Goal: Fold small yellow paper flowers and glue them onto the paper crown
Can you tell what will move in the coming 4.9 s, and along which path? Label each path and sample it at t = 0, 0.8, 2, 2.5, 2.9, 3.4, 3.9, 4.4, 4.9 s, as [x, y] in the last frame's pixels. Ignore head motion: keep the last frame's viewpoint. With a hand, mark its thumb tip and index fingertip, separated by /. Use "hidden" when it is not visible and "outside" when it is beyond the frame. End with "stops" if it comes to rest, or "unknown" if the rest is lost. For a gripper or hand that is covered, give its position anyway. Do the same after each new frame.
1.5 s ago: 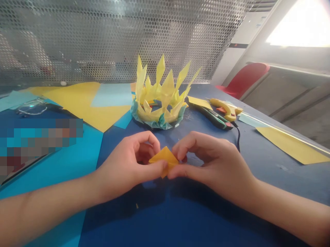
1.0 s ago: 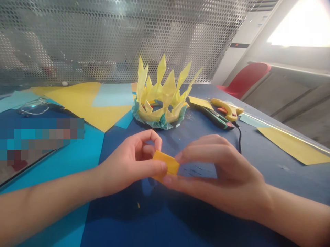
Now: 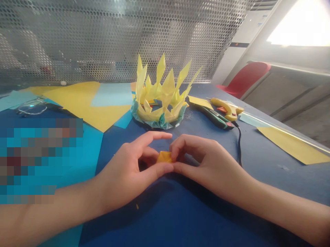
small yellow folded paper flower: [165, 158] [166, 151] [173, 148] [172, 146] [172, 149] [170, 149] [169, 150] [173, 159] [176, 165]
left hand: [175, 163]/[172, 138] [175, 155]/[163, 138] [180, 162]/[169, 156] [173, 149]/[173, 152] [167, 148]/[170, 153] [159, 156]/[177, 161] [173, 162]/[170, 160] [174, 161]/[167, 159] [176, 164]/[166, 164]
right hand: [167, 164]/[175, 163] [169, 159]/[175, 142] [173, 159]/[180, 145] [175, 151]/[171, 132] [177, 153]/[174, 137] [173, 154]/[179, 148] [170, 160]/[179, 150] [172, 163]/[172, 155] [171, 180]/[172, 166]

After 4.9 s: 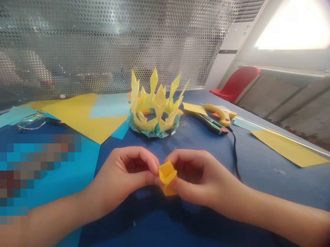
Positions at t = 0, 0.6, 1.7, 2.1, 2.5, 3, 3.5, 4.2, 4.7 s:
small yellow folded paper flower: [168, 177] [167, 166] [159, 160] [158, 161] [155, 162] [158, 165] [160, 165] [157, 172] [157, 161]
left hand: [168, 177]/[158, 178] [162, 169]/[173, 162] [164, 156]/[167, 155] [162, 158]/[166, 151] [165, 159]/[166, 159] [162, 160]/[162, 165] [157, 164]/[173, 156] [157, 168]/[176, 157] [158, 161]/[159, 154]
right hand: [163, 193]/[165, 178] [165, 168]/[167, 168] [170, 166]/[161, 160] [175, 163]/[164, 162] [175, 163]/[159, 166] [171, 161]/[164, 166] [173, 160]/[165, 163] [173, 168]/[162, 174] [169, 164]/[162, 168]

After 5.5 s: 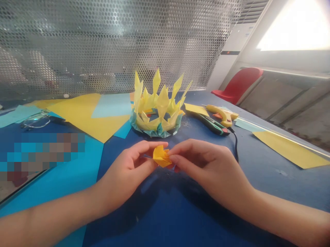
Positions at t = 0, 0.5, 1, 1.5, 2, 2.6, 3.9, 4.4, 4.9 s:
small yellow folded paper flower: [162, 156] [160, 166] [165, 167] [168, 168] [168, 171] [167, 166] [169, 172] [172, 172] [177, 183]
left hand: [162, 155]/[167, 144] [159, 160]/[171, 148] [174, 181]/[181, 150] [168, 157]/[177, 184] [171, 155]/[172, 157] [170, 155]/[177, 160] [172, 160]/[178, 182] [174, 162]/[179, 152] [186, 196]/[186, 174]
right hand: [168, 158]/[169, 159] [171, 167]/[166, 173] [181, 157]/[171, 165] [185, 163]/[175, 177] [194, 183]/[173, 185] [181, 175]/[171, 178] [194, 186]/[173, 183] [183, 185]/[185, 189] [180, 186]/[199, 202]

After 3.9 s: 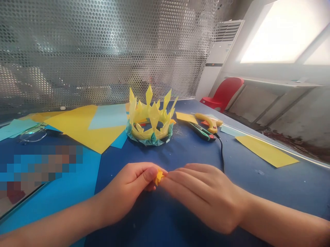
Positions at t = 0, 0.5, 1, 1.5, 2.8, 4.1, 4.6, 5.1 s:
small yellow folded paper flower: [159, 177] [162, 176] [166, 185] [165, 185] [159, 179] [150, 161] stops
yellow hot glue gun: [208, 121] [208, 121] [208, 121] [208, 121] hidden [200, 108] [204, 107] [189, 133]
left hand: [161, 166]/[168, 185] [162, 168]/[167, 159] [170, 194]/[172, 177] [173, 193]/[174, 176] [166, 185]/[168, 175] [155, 162]/[153, 152] [159, 167]/[154, 154] [160, 167]/[154, 155]
right hand: [177, 186]/[163, 187] [170, 187]/[174, 190] [168, 188]/[184, 201] [172, 188]/[179, 197] unknown

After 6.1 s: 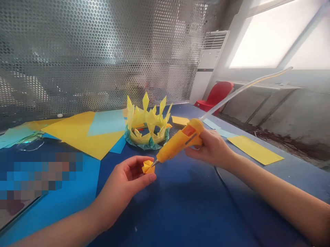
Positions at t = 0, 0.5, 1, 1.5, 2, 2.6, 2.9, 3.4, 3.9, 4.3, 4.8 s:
yellow hot glue gun: [181, 140] [182, 140] [182, 139] [183, 139] [184, 139] [186, 140] [186, 140] [186, 143] [189, 141] [203, 114] [207, 118]
left hand: [157, 169]/[153, 159] [158, 170]/[153, 158] [158, 170]/[153, 159] [158, 170]/[153, 159] [158, 170]/[152, 158] [157, 171]/[152, 159] [157, 170]/[150, 157] [158, 170]/[149, 162] [156, 164]/[146, 158] [153, 164]/[144, 157] [158, 167]/[148, 162]
right hand: [186, 144]/[185, 140] [189, 143]/[185, 139] [188, 142]/[188, 142] [188, 142]/[189, 143] [187, 143]/[183, 137] [186, 143]/[184, 136] [186, 142]/[185, 138] [184, 143]/[187, 139] [186, 143]/[186, 132] [199, 122]/[202, 113] unknown

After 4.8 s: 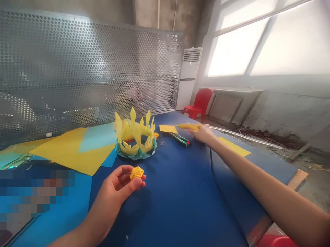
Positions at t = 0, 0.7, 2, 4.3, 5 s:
small yellow folded paper flower: [137, 174] [140, 174] hidden [146, 149] [146, 149]
left hand: [142, 173]/[135, 170] [141, 176]/[141, 170] [157, 112]/[156, 106] [147, 107]/[149, 119] [149, 110]/[150, 120]

